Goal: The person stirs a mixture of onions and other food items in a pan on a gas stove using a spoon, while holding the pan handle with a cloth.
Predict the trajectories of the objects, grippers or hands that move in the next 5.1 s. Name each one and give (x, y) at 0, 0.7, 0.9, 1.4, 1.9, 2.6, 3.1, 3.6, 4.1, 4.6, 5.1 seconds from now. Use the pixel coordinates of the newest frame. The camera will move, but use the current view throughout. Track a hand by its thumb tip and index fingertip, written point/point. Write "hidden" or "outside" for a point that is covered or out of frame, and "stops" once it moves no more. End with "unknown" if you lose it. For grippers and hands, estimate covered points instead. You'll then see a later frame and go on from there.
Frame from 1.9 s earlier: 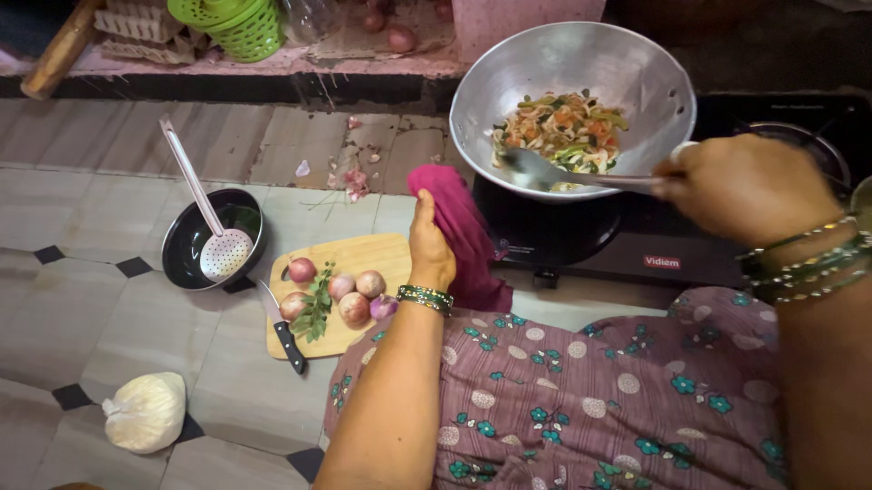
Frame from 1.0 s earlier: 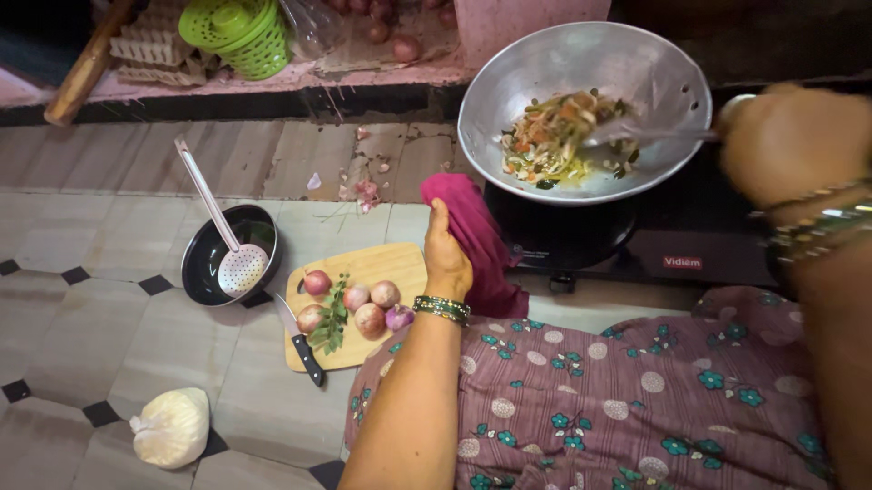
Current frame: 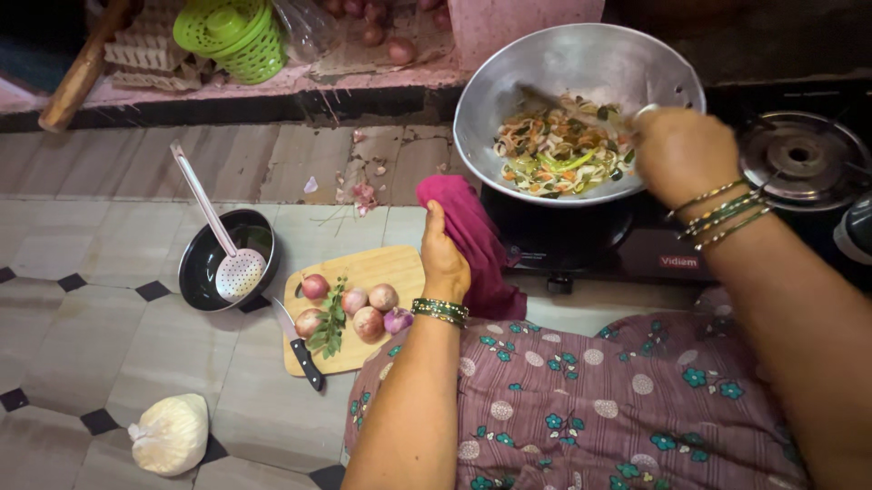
long steel spoon: (586, 116) (598, 182) (664, 136) (613, 142) (644, 154) (605, 168) (699, 110) (568, 153) (635, 164) (635, 167) (646, 151)
right hand: (654, 138)/(641, 132) (672, 184)/(677, 173) (735, 144)/(731, 139) (682, 153)/(683, 138) (712, 164)/(714, 158) (697, 170)/(693, 162) (735, 131)/(733, 121) (654, 156)/(663, 153) (715, 171)/(709, 159) (712, 171)/(705, 162) (708, 158)/(709, 151)

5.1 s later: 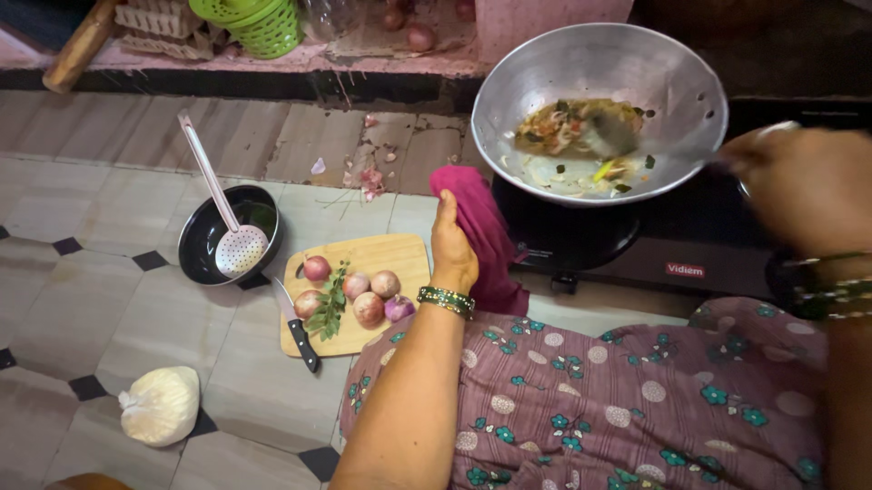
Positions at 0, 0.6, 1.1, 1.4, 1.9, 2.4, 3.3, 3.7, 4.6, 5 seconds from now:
long steel spoon: (668, 150) (612, 153) (697, 121) (695, 121) (622, 146) (596, 166) (658, 171) (649, 163) (743, 135) (767, 119)
right hand: (730, 161)/(731, 154) (687, 174)/(689, 164) (776, 143)/(772, 131) (774, 142)/(778, 136) (701, 176)/(712, 164) (662, 195)/(660, 179) (748, 178)/(741, 166) (756, 145)/(745, 141) (826, 100)/(834, 99) (866, 87)/outside

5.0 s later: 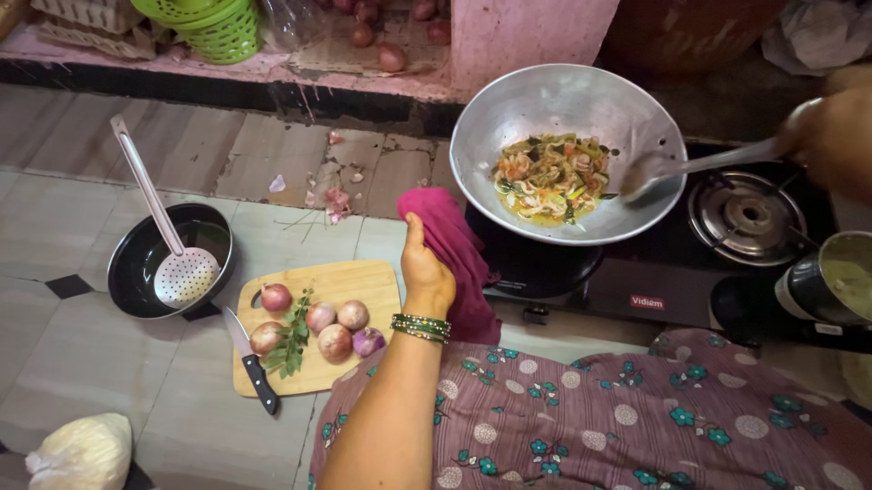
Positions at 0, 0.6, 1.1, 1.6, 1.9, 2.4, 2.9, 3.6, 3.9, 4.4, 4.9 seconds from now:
long steel spoon: (702, 163) (676, 139) (659, 139) (667, 150) (691, 137) (714, 171) (685, 211) (669, 142) (630, 152) (639, 164) (684, 116)
right hand: (779, 144)/(787, 151) (760, 129)/(771, 130) (774, 134)/(762, 128) (770, 164)/(756, 149) (781, 165)/(771, 144) (794, 186)/(784, 169) (799, 188)/(781, 191) (758, 142)/(753, 142) (714, 153)/(710, 150) (693, 165)/(688, 162) (771, 184)/(765, 169)

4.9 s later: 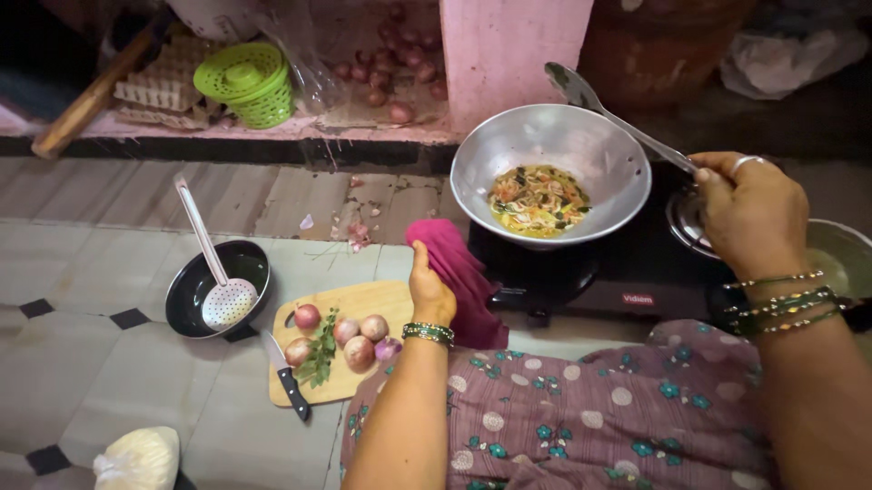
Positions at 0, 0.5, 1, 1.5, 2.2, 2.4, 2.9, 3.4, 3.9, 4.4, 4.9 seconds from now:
long steel spoon: (624, 125) (613, 170) (604, 182) (612, 178) (600, 175) (597, 178) (598, 180) (590, 185) stops
left hand: (415, 240)/(434, 230) (413, 246)/(433, 234) (406, 256)/(428, 244) (413, 257)/(430, 248) (417, 250)/(437, 240) (416, 250)/(437, 240) (414, 251)/(435, 241) (416, 247)/(433, 237) (417, 243)/(428, 235) (412, 240)/(427, 229) (413, 235)/(426, 224)
right hand: (700, 170)/(696, 160) (659, 237)/(649, 231) (651, 227)/(652, 232) (655, 226)/(655, 230) (650, 224)/(651, 226) (648, 223)/(650, 227) (648, 229)/(650, 232) stops

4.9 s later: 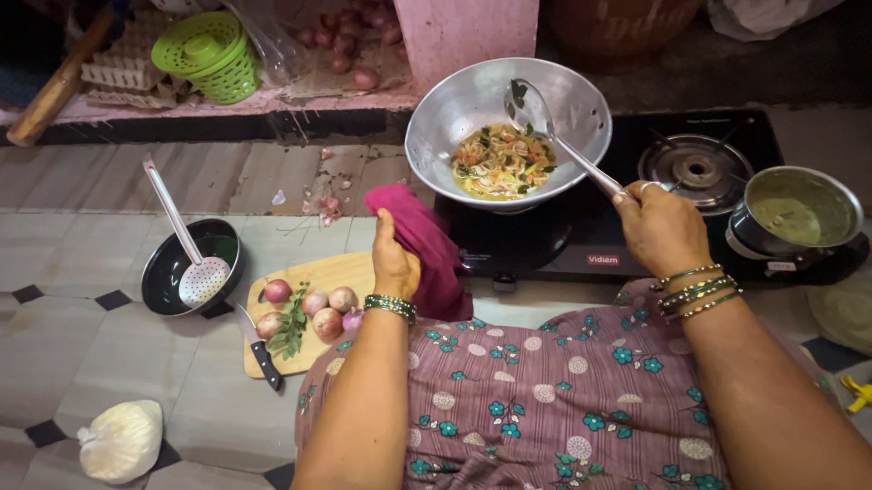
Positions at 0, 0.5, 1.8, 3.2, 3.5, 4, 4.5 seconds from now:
long steel spoon: (561, 143) (560, 148) (556, 157) (581, 130) (578, 134) (575, 151) (539, 132)
pink cloth: (426, 249) (424, 250) (421, 250) (429, 239) (430, 241) (410, 239) (428, 252)
left hand: (380, 209)/(398, 196) (379, 209)/(394, 194) (374, 210)/(393, 198) (419, 164)/(401, 144) (415, 160)/(402, 147) (369, 181)/(364, 171) (384, 203)/(384, 190)
right hand: (617, 195)/(626, 195) (615, 198)/(624, 197) (613, 203)/(621, 203) (634, 184)/(639, 186) (631, 186)/(637, 186) (629, 193)/(637, 192) (584, 143)/(597, 138)

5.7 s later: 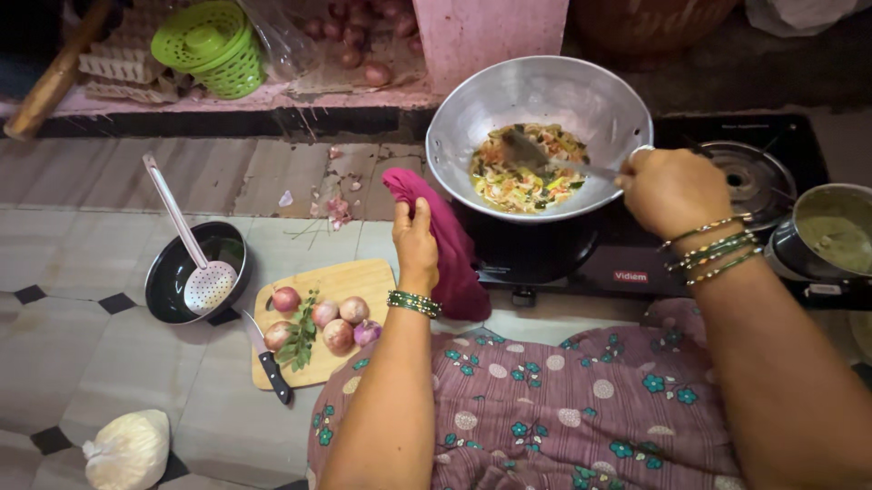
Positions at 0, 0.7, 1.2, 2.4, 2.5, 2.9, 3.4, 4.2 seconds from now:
long steel spoon: (565, 165) (575, 177) (574, 161) (591, 168) (578, 169) (570, 162) (577, 165) (573, 175)
right hand: (619, 184)/(626, 178) (638, 195)/(657, 190) (628, 180)/(646, 176) (645, 182)/(662, 175) (643, 191)/(660, 185) (636, 182)/(650, 179) (629, 185)/(644, 183) (637, 196)/(652, 192)

